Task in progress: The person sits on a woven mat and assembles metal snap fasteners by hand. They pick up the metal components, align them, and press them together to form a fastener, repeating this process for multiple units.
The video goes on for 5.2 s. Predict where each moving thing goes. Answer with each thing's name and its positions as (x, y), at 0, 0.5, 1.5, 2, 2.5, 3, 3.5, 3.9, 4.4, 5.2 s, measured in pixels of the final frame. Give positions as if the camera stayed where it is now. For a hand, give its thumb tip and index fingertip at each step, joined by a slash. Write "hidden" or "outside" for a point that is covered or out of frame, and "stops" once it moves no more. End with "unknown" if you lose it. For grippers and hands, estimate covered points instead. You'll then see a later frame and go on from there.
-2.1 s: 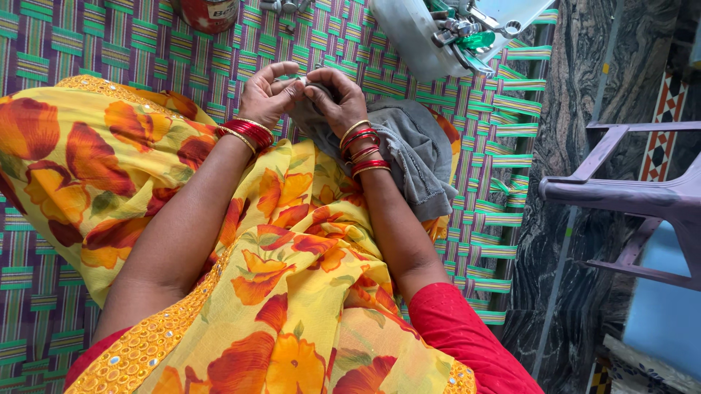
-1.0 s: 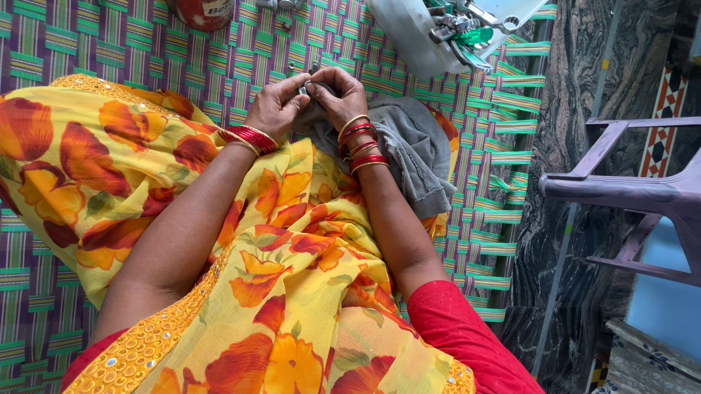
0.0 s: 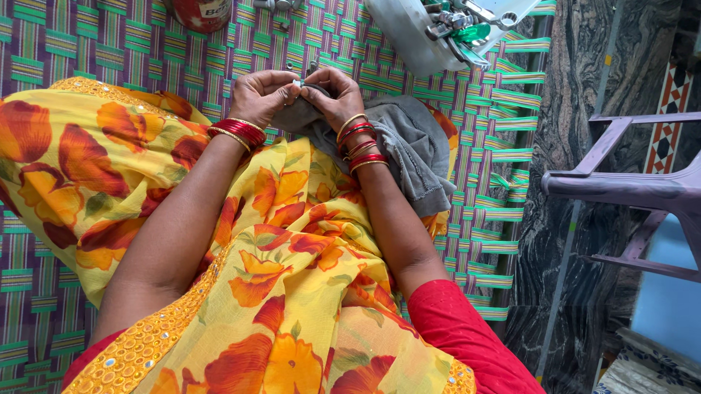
grey cloth: (403, 142) (405, 143) (402, 140) (401, 142) (403, 143) (401, 143) (387, 128) (362, 131) (365, 139) (375, 138)
large round-headed metal bolt: hidden hidden hidden hidden hidden hidden hidden hidden (298, 121) (334, 68)
left hand: (297, 87)/(296, 77) (295, 85)/(293, 77) (290, 77)/(291, 76) (279, 69)/(287, 73) (302, 92)/(303, 71) (305, 95)/(302, 80) unknown
right hand: (302, 89)/(307, 83) (303, 92)/(302, 84) (300, 88)/(303, 79) (298, 88)/(303, 78) (308, 83)/(306, 78) (308, 78)/(311, 74) (428, 58)/(430, 52) (357, 73)/(360, 48) (351, 63)/(351, 59) (365, 64)/(359, 66)

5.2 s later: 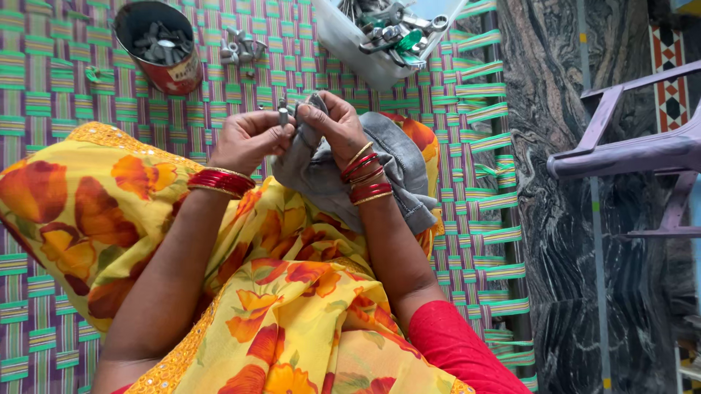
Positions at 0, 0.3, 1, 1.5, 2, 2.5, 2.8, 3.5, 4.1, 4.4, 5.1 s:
grey cloth: (334, 170) (379, 156) (372, 145) (371, 148) (371, 151) (376, 154) (373, 151) stops
large round-headed metal bolt: (284, 116) (245, 100) (263, 110) hidden hidden hidden hidden hidden (269, 116) stops
left hand: (285, 123)/(290, 119) (252, 105)/(251, 100) (264, 116)/(264, 97) (275, 118)/(272, 100) (274, 126)/(271, 104) (277, 127)/(274, 113) (271, 124)/(272, 119) (266, 119)/(273, 119) (264, 118)/(275, 127) (262, 115)/(271, 112) (264, 116)/(266, 104)
right hand: (306, 108)/(305, 110) (291, 127)/(293, 132) (292, 120)/(284, 107) (284, 121)/(282, 110) (285, 125)/(285, 114) (286, 120)/(287, 114) (280, 126)/(278, 109) (267, 122)/(273, 105) (273, 125)/(272, 108) (273, 121)/(269, 104) (287, 108)/(282, 98)

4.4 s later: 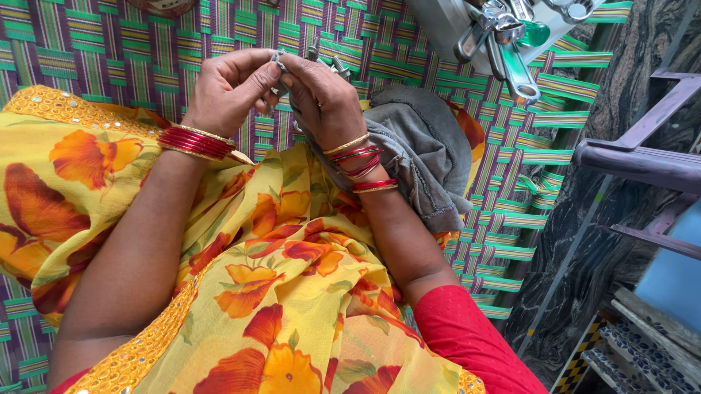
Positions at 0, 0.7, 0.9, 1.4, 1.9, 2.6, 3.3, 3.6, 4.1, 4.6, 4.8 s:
large round-headed metal bolt: (278, 61) (284, 65) (284, 66) (273, 64) hidden hidden (274, 68) (273, 66) (263, 50) stops
left hand: (274, 66)/(284, 59) (278, 73)/(282, 52) (278, 75)/(281, 50) (278, 76)/(281, 50) (282, 88)/(281, 58) (278, 73)/(271, 47) (280, 78)/(272, 54) (282, 82)/(272, 45) (270, 64)/(264, 53) (277, 90)/(271, 81) (276, 87)/(268, 81)
right hand: (288, 81)/(286, 55) (311, 63)/(304, 46) (322, 58)/(315, 44) (309, 62)/(300, 54) (286, 82)/(287, 67) (287, 83)/(284, 62) (287, 78)/(289, 83) (288, 78)/(289, 87) (304, 66)/(296, 62) (287, 76)/(278, 57) (282, 81)/(277, 56)

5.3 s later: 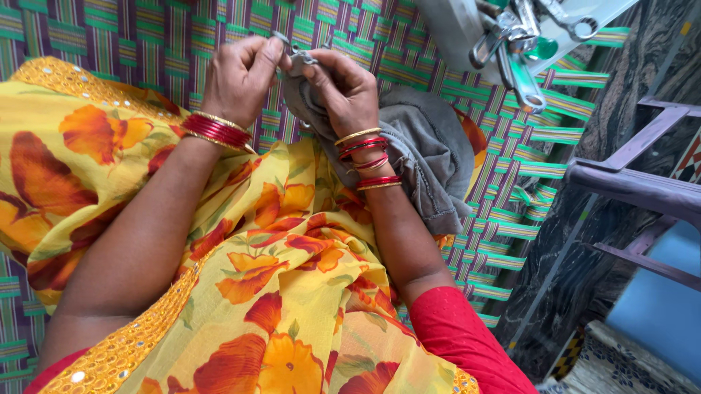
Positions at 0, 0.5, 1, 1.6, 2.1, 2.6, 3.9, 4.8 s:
grey cloth: (407, 148) (409, 133) (407, 135) (403, 132) stops
large round-headed metal bolt: (285, 45) (280, 23) (274, 17) hidden hidden (264, 17) (289, 16) (295, 28)
left hand: (279, 43)/(282, 64) (276, 45)/(272, 44) (261, 16)/(267, 48) (261, 18)/(260, 44) (270, 26)/(264, 28) outside/(254, 45) (274, 15)/(268, 32) (283, 31)/(290, 28)
right hand: (308, 68)/(306, 55) (285, 35)/(283, 13) (282, 36)/(279, 8) (281, 32)/(278, 16) (282, 29)/(280, 21) (279, 34)/(274, 9) (291, 26)/(289, 10) (304, 16)/(286, 9)

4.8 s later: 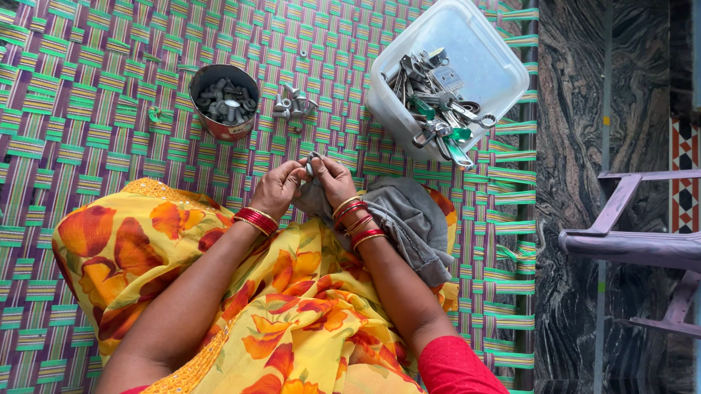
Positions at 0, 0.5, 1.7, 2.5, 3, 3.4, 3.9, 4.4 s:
large round-headed metal bolt: (309, 169) hidden hidden (304, 173) (299, 176) (295, 179) (298, 171) (302, 162)
left hand: (301, 171)/(306, 169) (298, 174)/(299, 171) (304, 181)/(302, 174) (305, 176)/(304, 190) (288, 169)/(292, 190) (303, 184)/(297, 189) (281, 168)/(285, 184) (304, 174)/(306, 180)
right hand: (314, 162)/(304, 160) (304, 172)/(299, 160) (312, 166)/(312, 171) (312, 163)/(306, 162) (310, 168)/(301, 165) (298, 168)/(295, 166) (300, 176)/(298, 167) (311, 164)/(311, 161)

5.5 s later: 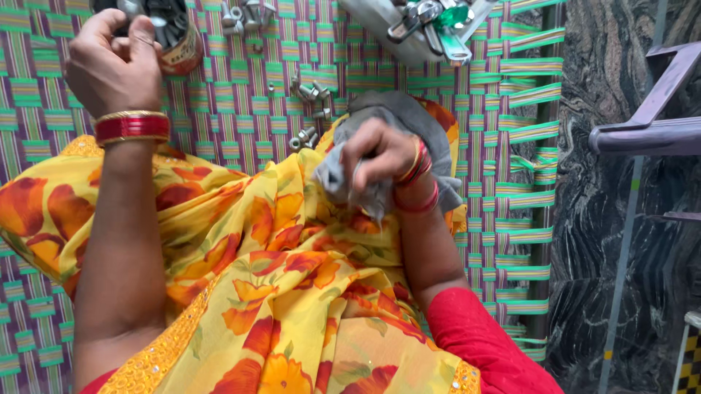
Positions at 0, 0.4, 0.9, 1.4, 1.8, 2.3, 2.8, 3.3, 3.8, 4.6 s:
grey cloth: (389, 137) (390, 157) (386, 151) (382, 142) (382, 149) (384, 150) (396, 149) stops
small metal nut: (271, 90) (267, 99) (263, 109) (260, 120) (265, 126) (274, 126) (277, 126) (282, 129) stops
left hand: (148, 29)/(142, 26) (267, 100)/(274, 85) (269, 95)/(267, 89) (255, 123)/(262, 114) (260, 129)/(268, 118) (275, 130)/(278, 120) (275, 129)/(277, 120) (280, 132)/(282, 121) (282, 134)/(281, 124) (286, 137)/(280, 123)
right hand: (352, 181)/(357, 180) (277, 202)/(278, 201) (312, 100)/(305, 116) (329, 104)/(315, 107) (320, 107)/(313, 107) (293, 125)/(290, 115) (293, 128)/(288, 123) (291, 130)/(297, 120) (293, 129)/(301, 120) (294, 129)/(296, 117)

